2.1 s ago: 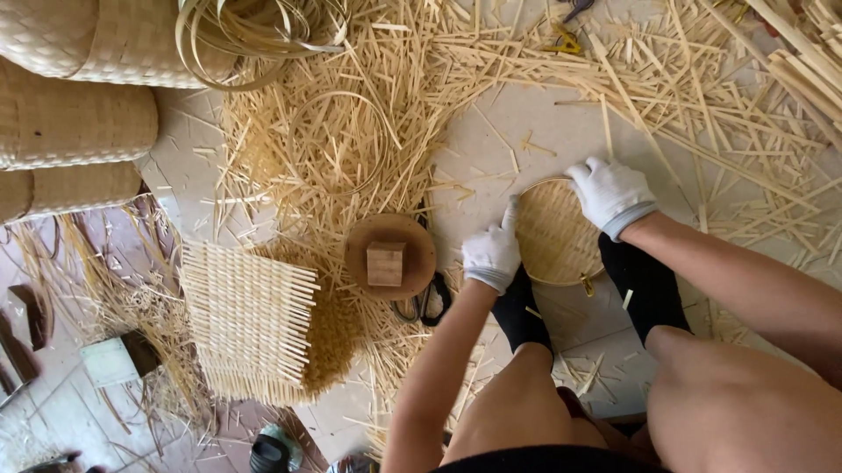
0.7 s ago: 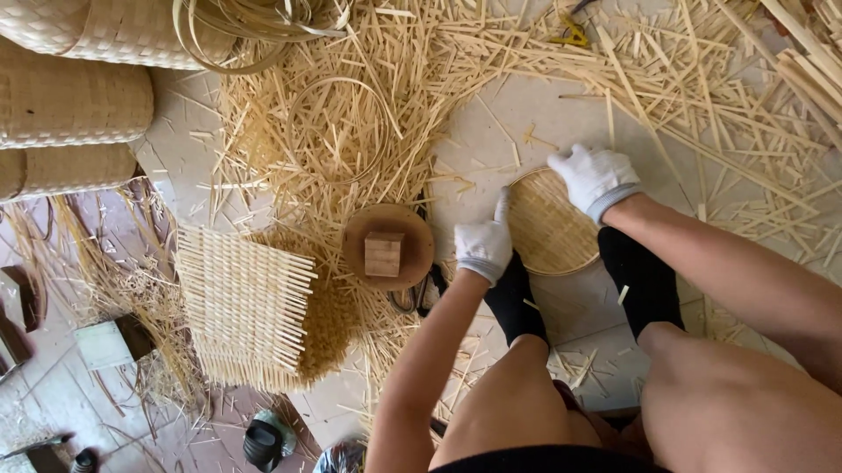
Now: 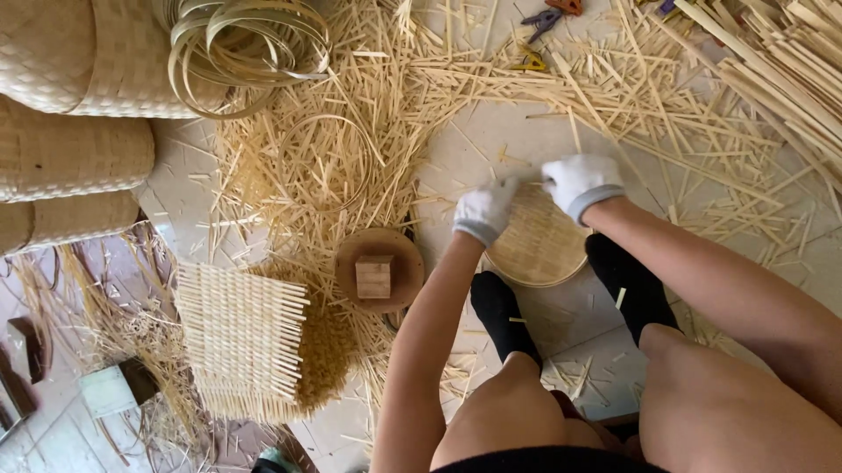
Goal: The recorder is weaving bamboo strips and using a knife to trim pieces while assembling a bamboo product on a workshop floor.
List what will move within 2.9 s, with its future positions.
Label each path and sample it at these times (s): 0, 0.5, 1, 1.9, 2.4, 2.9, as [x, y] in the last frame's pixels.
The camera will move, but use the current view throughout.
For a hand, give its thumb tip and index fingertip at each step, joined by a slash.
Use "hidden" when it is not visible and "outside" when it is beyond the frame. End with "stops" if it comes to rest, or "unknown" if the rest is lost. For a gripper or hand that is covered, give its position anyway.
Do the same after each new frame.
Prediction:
round woven bamboo tray: [537, 235] [544, 250] [547, 250] [548, 247] [547, 252] [546, 260]
small yellow clip: hidden hidden hidden [558, 203] [523, 209] [524, 219]
left hand: [501, 201]/[513, 187] [498, 235]/[489, 230] [501, 221]/[495, 228] [499, 226]/[498, 230] [503, 223]/[497, 232] [494, 224]/[490, 230]
right hand: [542, 185]/[552, 187] [531, 206]/[527, 197] [527, 203]/[526, 205] [548, 209]/[559, 193] [536, 205]/[527, 197] [536, 212]/[534, 209]

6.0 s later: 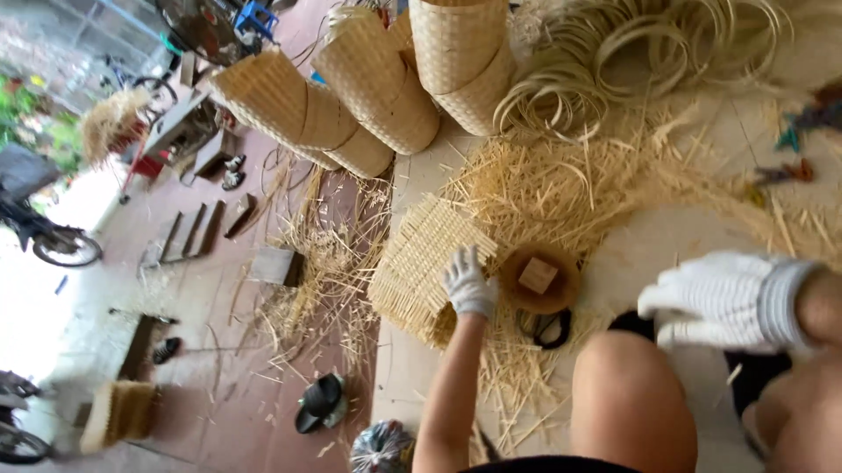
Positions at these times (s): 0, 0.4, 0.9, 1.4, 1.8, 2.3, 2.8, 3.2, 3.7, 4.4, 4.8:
square woven bamboo mat: [429, 263] [408, 254] [666, 271] [655, 308] [653, 309] [655, 302] [655, 304] [654, 304] [656, 305] [659, 296] [659, 296]
round wooden mold with block handle: [538, 279] [538, 279] [538, 279] [547, 256] [655, 309] stops
left hand: [496, 280]/[474, 249] [439, 245]/[432, 222] [600, 288]/[608, 266] [569, 257]/[542, 231] [669, 310]/[653, 255] [666, 308]/[656, 257] [668, 310]/[655, 259] [666, 310]/[654, 259] [668, 309]/[655, 258] [581, 313]/[576, 317] [537, 306]/[538, 309]
right hand: [763, 360]/[726, 331] [657, 273]/[644, 267] [714, 283]/[702, 283] [699, 300]/[689, 308] [714, 305]/[714, 311] [713, 298]/[705, 301] [715, 301]/[711, 307] [715, 299]/[714, 307] [717, 298]/[714, 307] [698, 302]/[687, 298] [696, 302]/[686, 300]

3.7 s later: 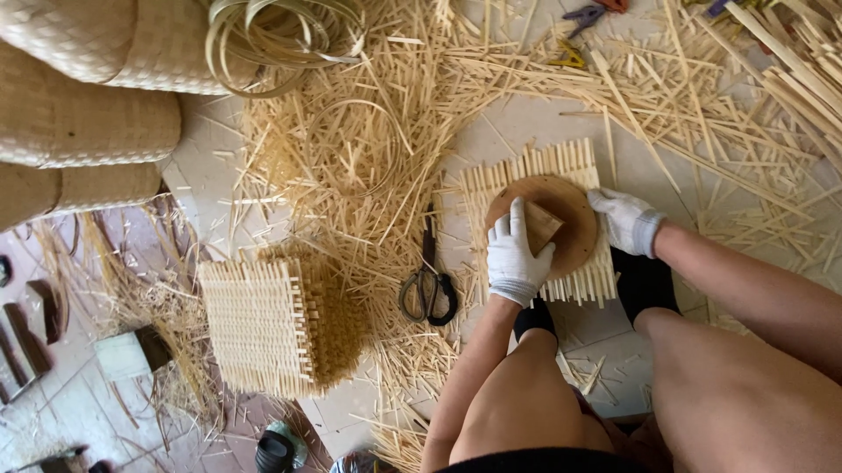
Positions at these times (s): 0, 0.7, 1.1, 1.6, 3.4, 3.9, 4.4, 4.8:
square woven bamboo mat: [538, 225] [539, 220] [539, 220] [544, 217] [522, 197] [527, 204] [527, 192] [524, 186]
round wooden mold with block handle: [541, 226] [543, 223] [543, 221] [543, 219] [526, 218] hidden hidden hidden
left hand: [550, 248]/[514, 196] [472, 282]/[470, 282] [428, 287]/[431, 290] [480, 286]/[477, 285] [430, 453]/[425, 440] [460, 239]/[473, 218] [516, 257]/[523, 202] [520, 260]/[525, 206]
right hand: [591, 192]/[591, 191] [575, 209]/[564, 201] [573, 208]/[563, 203] [574, 206]/[563, 202] [557, 214]/[545, 189] [565, 216]/[527, 225] [587, 238]/[550, 189] [581, 242]/[547, 188]

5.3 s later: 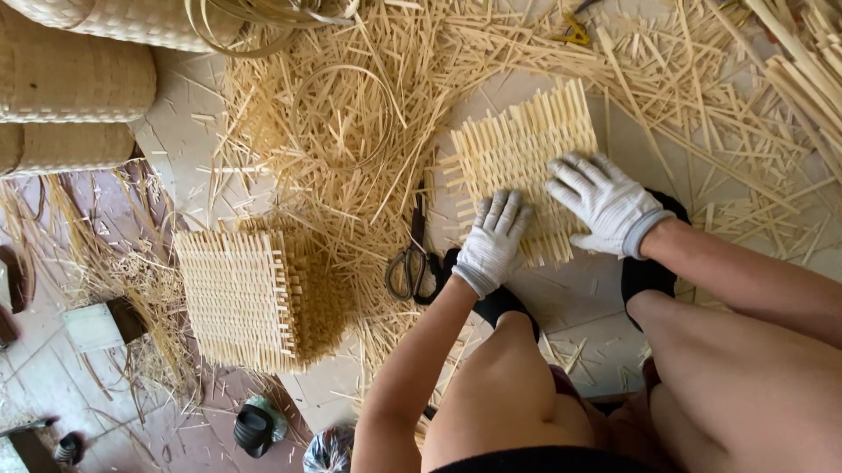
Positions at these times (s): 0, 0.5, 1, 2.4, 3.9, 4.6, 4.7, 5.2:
square woven bamboo mat: [526, 175] [522, 182] [544, 198] [532, 171] [545, 189] stops
thin bamboo hoop: [343, 114] [343, 114] [343, 114] [343, 114] [343, 114] [343, 114] [343, 114] [323, 152]
left hand: [519, 252]/[524, 206] [515, 250]/[526, 210] [497, 192]/[481, 143] [557, 246]/[537, 189] [503, 208]/[490, 179] [437, 178]/[436, 181] [399, 164]/[397, 164] [377, 180]/[384, 178]
right hand: [574, 244]/[549, 179] [579, 241]/[544, 186] [569, 201]/[551, 119] [562, 254]/[559, 171] [579, 177]/[602, 156] [568, 190]/[540, 188] [566, 191]/[540, 188] [548, 204]/[539, 191]

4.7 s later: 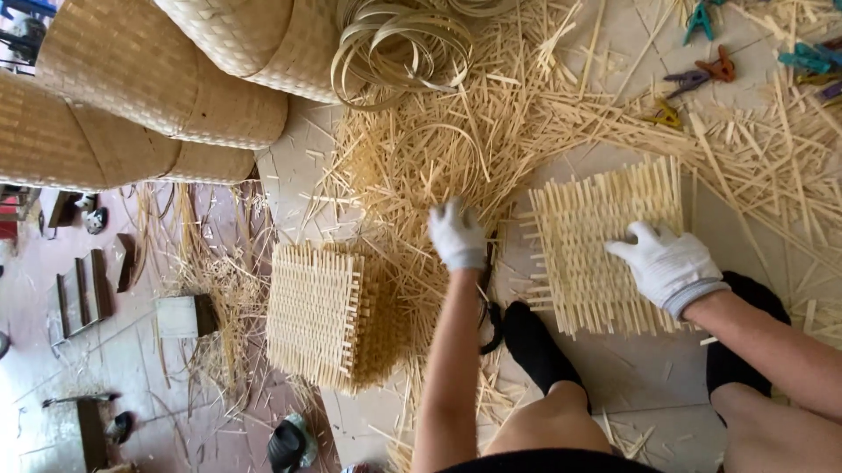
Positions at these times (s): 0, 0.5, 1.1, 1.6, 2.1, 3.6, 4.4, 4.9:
square woven bamboo mat: [613, 250] [617, 249] [615, 245] [615, 245] [612, 247] [615, 279] stops
thin bamboo hoop: [435, 166] [416, 186] [614, 270] [615, 262] [613, 253] [617, 282] stops
left hand: [475, 205]/[472, 205] [456, 216]/[463, 216] [540, 257]/[530, 227] [549, 257]/[542, 236] [547, 252]/[541, 240] [553, 270]/[554, 250] [557, 281]/[555, 260] [558, 286]/[550, 268]
right hand: [638, 256]/[610, 249] [617, 265]/[609, 251] [676, 242]/[650, 239] [669, 234]/[673, 222] [667, 232]/[667, 216] [679, 267]/[683, 243] [679, 270]/[680, 246] [679, 273]/[682, 250]

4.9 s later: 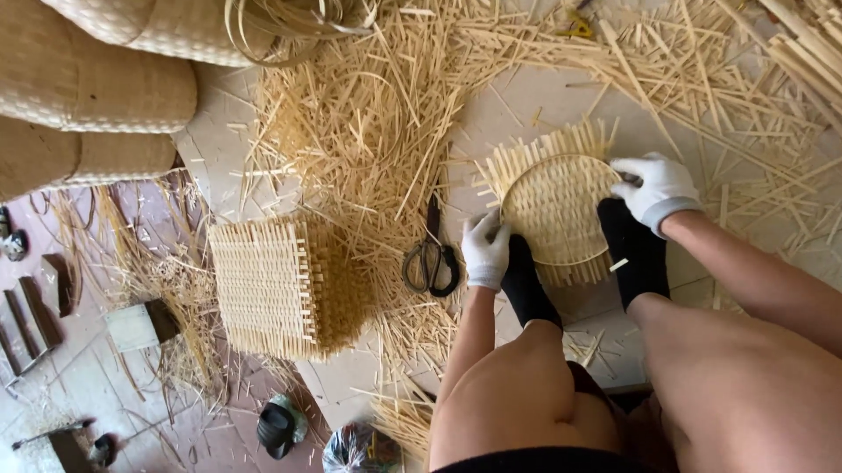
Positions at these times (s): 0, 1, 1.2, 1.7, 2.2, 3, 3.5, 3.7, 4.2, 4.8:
left hand: [507, 224]/[497, 209] [481, 209]/[484, 196] [508, 168]/[511, 153] [525, 177]/[534, 152] [521, 172]/[523, 153] [520, 163]/[526, 150] [505, 194]/[503, 181] [505, 190]/[504, 177] [570, 267]/[572, 261] [569, 253]/[576, 259]
right hand: [615, 190]/[616, 167] [601, 171]/[601, 160] [581, 152]/[575, 143] [561, 157]/[558, 133] [541, 143]/[556, 149] [539, 140]/[553, 147] [503, 171]/[514, 162] [502, 169]/[516, 162] [507, 190]/[515, 178] [486, 188]/[515, 204]

